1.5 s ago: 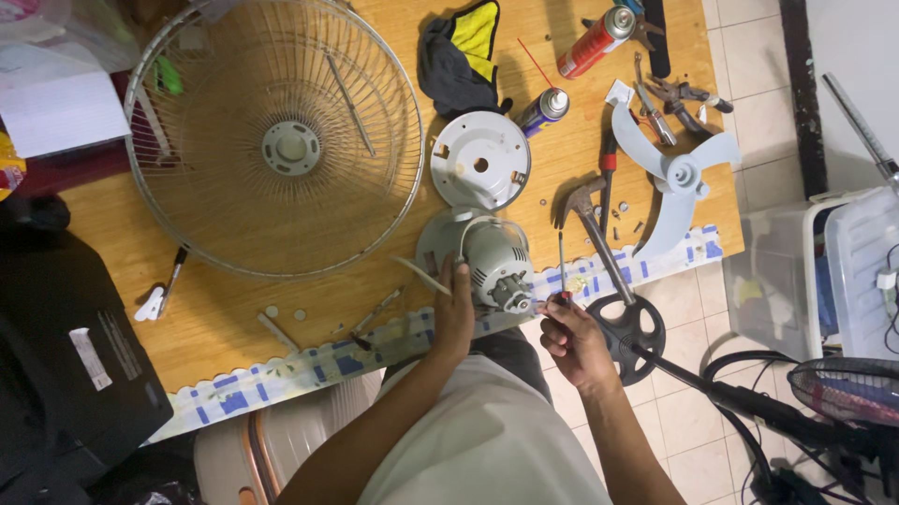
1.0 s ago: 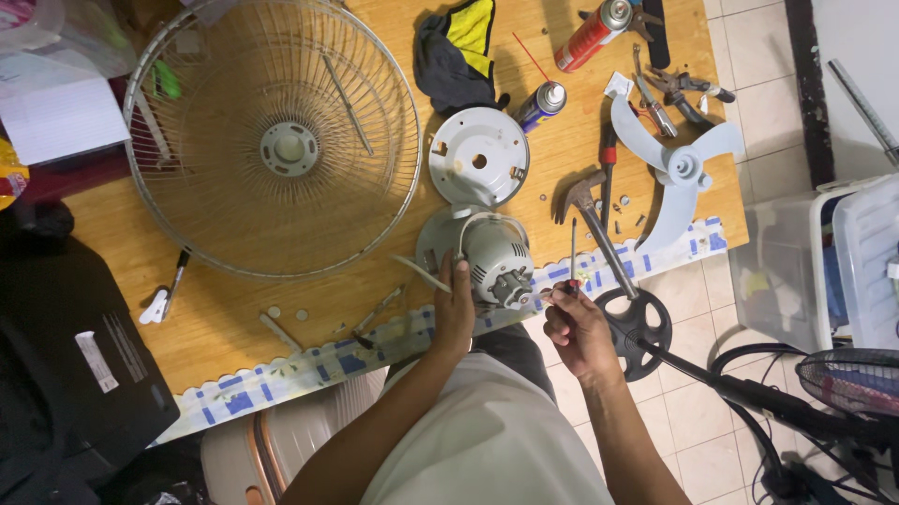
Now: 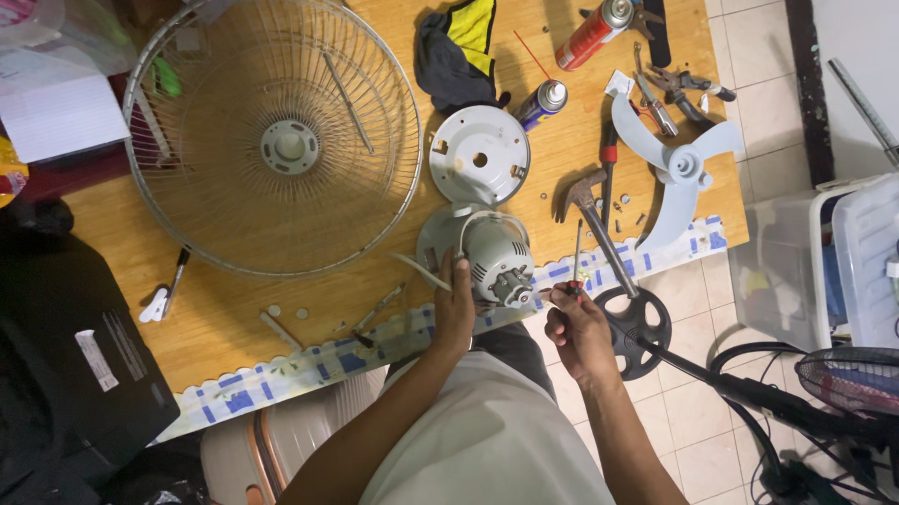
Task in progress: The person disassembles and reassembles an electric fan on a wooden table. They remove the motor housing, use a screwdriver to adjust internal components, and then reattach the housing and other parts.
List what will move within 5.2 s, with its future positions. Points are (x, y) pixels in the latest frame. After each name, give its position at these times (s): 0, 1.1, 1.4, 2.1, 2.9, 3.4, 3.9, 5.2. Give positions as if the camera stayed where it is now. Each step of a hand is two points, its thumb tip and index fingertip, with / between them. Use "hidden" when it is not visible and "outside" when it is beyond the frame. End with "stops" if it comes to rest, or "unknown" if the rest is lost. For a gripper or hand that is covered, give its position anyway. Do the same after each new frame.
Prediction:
red-handled screwdriver: (576, 274) (577, 357) (576, 356) (576, 354) (573, 349) (574, 346) (576, 347) (579, 353)
right hand: (558, 296)/(557, 291) (581, 384)/(591, 356) (584, 384)/(594, 357) (586, 381)/(593, 354) (588, 375)/(587, 349) (586, 373)/(588, 353) stops

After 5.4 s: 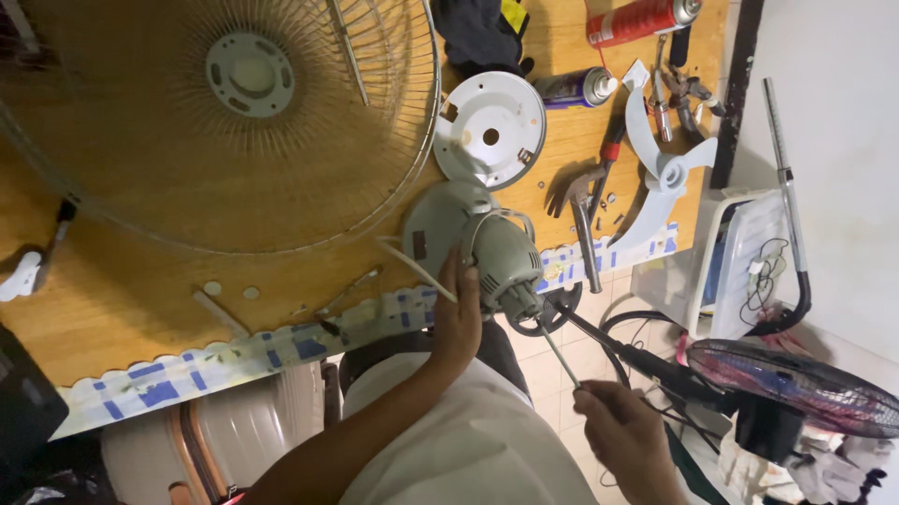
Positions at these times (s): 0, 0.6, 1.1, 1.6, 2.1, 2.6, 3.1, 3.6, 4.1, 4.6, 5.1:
right hand: (581, 399)/(578, 394) (585, 405)/(588, 394) (588, 403)/(575, 408) (610, 406)/(591, 421) (597, 412)/(589, 408) (597, 411)/(606, 398) (602, 403)/(577, 403) (588, 406)/(598, 379) (598, 400)/(564, 410) (576, 398)/(589, 374) (584, 380)/(550, 387)

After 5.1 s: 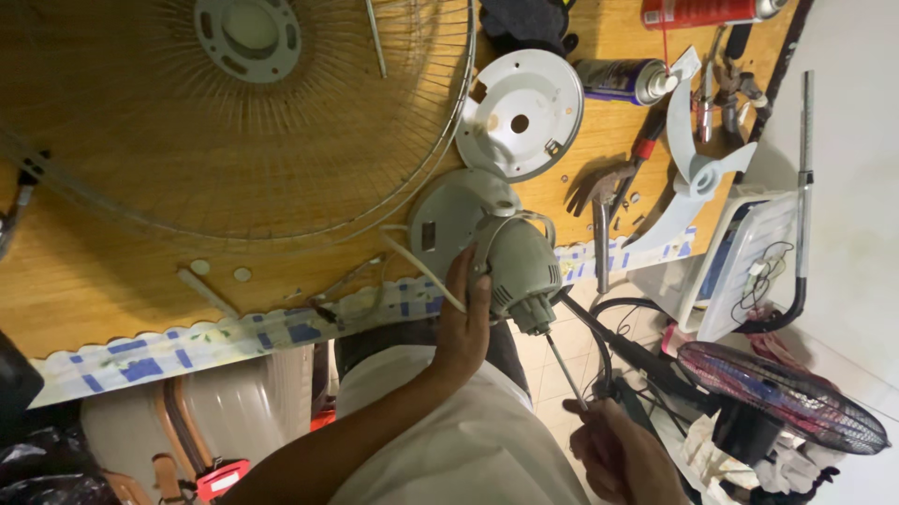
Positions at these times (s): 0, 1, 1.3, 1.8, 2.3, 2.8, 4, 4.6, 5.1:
red-handled screwdriver: (580, 400) (575, 388) (589, 374) (558, 292) (607, 269) (570, 268) (571, 372) stops
grey fan motor on its base: (507, 260) (511, 251) (513, 239) (521, 235) (512, 226) (499, 215) (500, 224) (498, 222) (493, 217)
left hand: (484, 278)/(479, 245) (482, 270)/(475, 238) (477, 264)/(463, 232) (486, 249)/(475, 207) (476, 241)/(468, 202) (465, 233)/(458, 197) (464, 233)/(461, 195) (463, 235)/(457, 192) (461, 229)/(450, 189)
right hand: (606, 406)/(566, 404) (583, 407)/(574, 386) (599, 415)/(601, 385) (536, 321)/(532, 300) (584, 294)/(586, 275) (556, 298)/(558, 270) (578, 397)/(571, 365) stops

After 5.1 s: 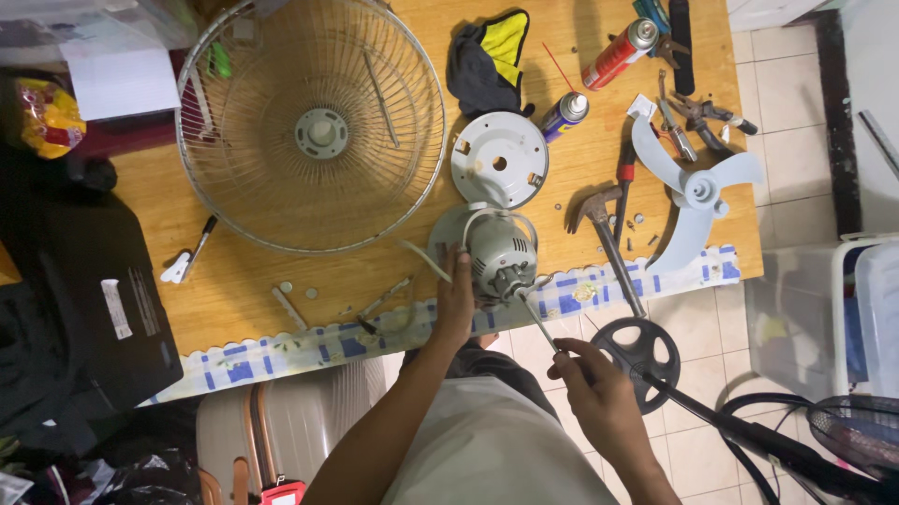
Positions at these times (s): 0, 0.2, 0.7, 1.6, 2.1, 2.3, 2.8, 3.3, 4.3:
red-handled screwdriver: (556, 351) (556, 350) (559, 346) (553, 335) (556, 334) (560, 339) (522, 262) (548, 257) (514, 257)
right hand: (560, 364)/(557, 348) (563, 363)/(558, 347) (571, 359)/(564, 344) (567, 336)/(544, 343) (557, 367)/(561, 329) (562, 353)/(574, 340) (516, 275)/(527, 275) (542, 274)/(538, 281) (503, 278)/(505, 269)

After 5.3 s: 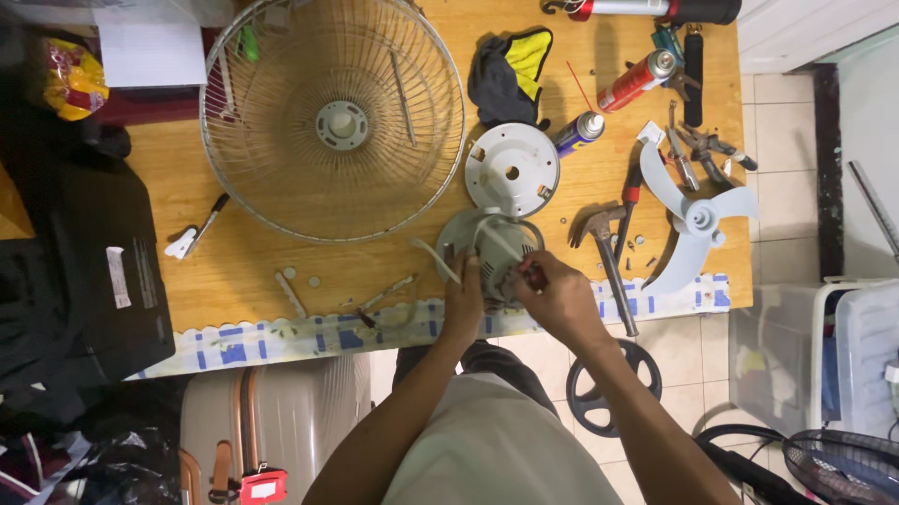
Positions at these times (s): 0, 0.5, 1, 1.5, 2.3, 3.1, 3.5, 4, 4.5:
red-handled screwdriver: (518, 258) (548, 287) (571, 260) (508, 257) (570, 346) (559, 355) (559, 354) (556, 347) (557, 340)
right hand: (517, 278)/(526, 265) (544, 301)/(538, 306) (556, 279)/(553, 285) (509, 275)/(513, 265) (576, 362)/(571, 348) (565, 370)/(560, 354) (564, 368)/(563, 353) (575, 350)/(557, 353) (558, 353)/(564, 353)

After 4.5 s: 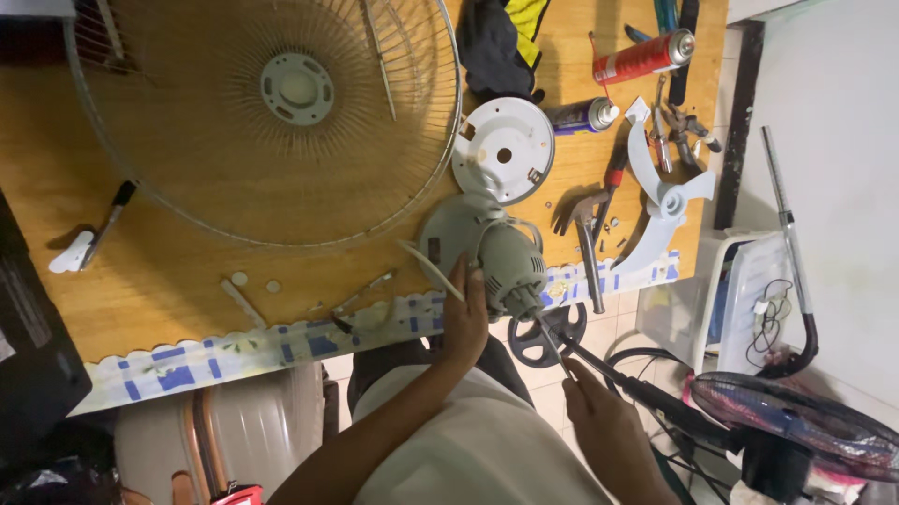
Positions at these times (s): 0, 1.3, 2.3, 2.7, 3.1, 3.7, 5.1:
red-handled screwdriver: (566, 368) (569, 284) (554, 295) (527, 309) (556, 279) (487, 330) (577, 255)
grey fan motor on its base: (499, 260) (494, 267) (485, 265) (480, 261) (486, 268) (484, 257) (490, 252)
left hand: (477, 275)/(467, 254) (471, 276)/(460, 255) (451, 270)/(442, 250) (444, 265)/(437, 248) (455, 269)/(449, 250) (459, 271)/(455, 259) (458, 254)/(446, 237)
right hand: (570, 385)/(572, 379) (556, 296)/(551, 296) (547, 304)/(540, 312) (523, 316)/(515, 324) (542, 296)/(538, 299) (494, 337)/(501, 325) (573, 272)/(577, 257)

